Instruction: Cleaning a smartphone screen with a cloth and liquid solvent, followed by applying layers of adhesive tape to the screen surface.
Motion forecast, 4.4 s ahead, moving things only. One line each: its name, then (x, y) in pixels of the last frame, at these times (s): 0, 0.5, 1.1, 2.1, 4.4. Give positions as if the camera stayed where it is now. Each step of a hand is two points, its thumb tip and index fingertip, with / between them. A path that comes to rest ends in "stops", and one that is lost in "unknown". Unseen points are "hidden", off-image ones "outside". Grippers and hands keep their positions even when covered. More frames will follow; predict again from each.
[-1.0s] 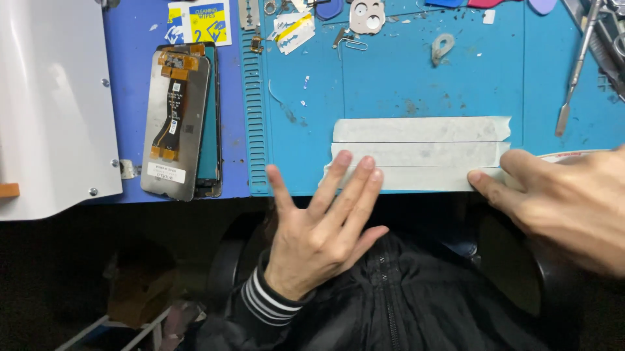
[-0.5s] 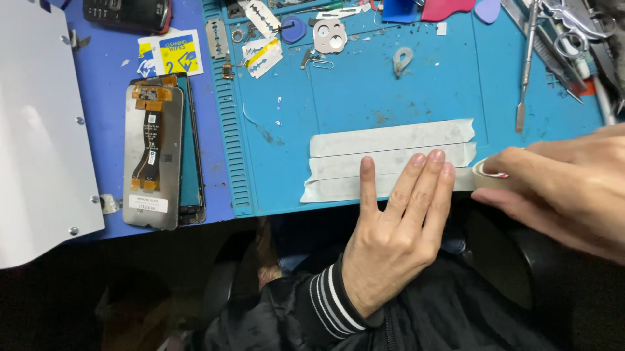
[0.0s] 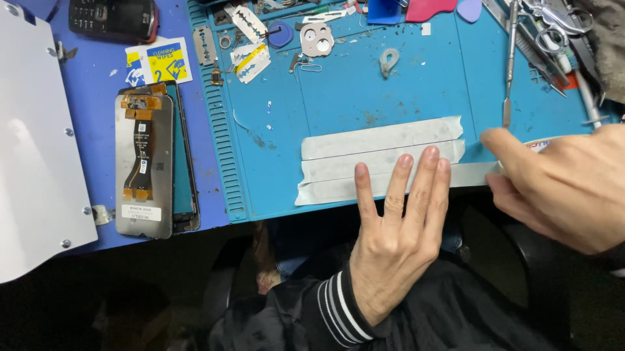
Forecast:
phone screen covered in masking tape: (381, 162) (381, 162) (381, 162) (381, 162) (275, 123)
roll of masking tape: (542, 154) (547, 145) (553, 132) (569, 175) hidden
left hand: (432, 210)/(440, 162) (440, 207)/(451, 157) (452, 162)/(463, 143) (450, 147)/(459, 140) (261, 87)/(235, 33)
right hand: (496, 176)/(505, 150) (482, 165)/(499, 154) (485, 158)/(493, 149) (529, 225)/(496, 194) outside

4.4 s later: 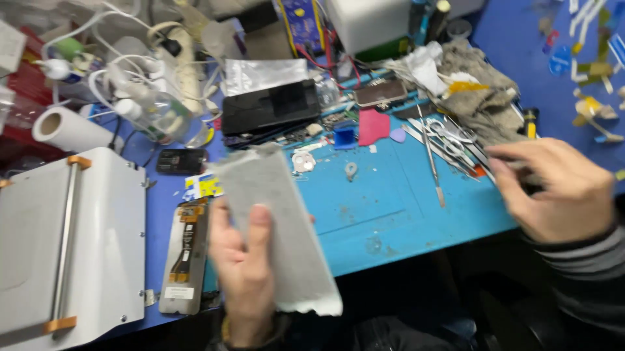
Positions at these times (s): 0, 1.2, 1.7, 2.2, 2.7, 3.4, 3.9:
phone screen covered in masking tape: (278, 230) (313, 257) (321, 272) stops
small metal scissors: (447, 134) (489, 202) (378, 229) (368, 237) (360, 236) (364, 236) (370, 235)
left hand: (267, 210)/(256, 186) (306, 229)/(313, 204) (316, 242)/(330, 222) (321, 246)/(330, 230) stops
right hand: (506, 163)/(513, 145) (509, 218)/(504, 200) (382, 253)/(382, 225) (371, 258)/(370, 231) (363, 255)/(364, 229) (365, 257)/(368, 232) (372, 256)/(378, 234)

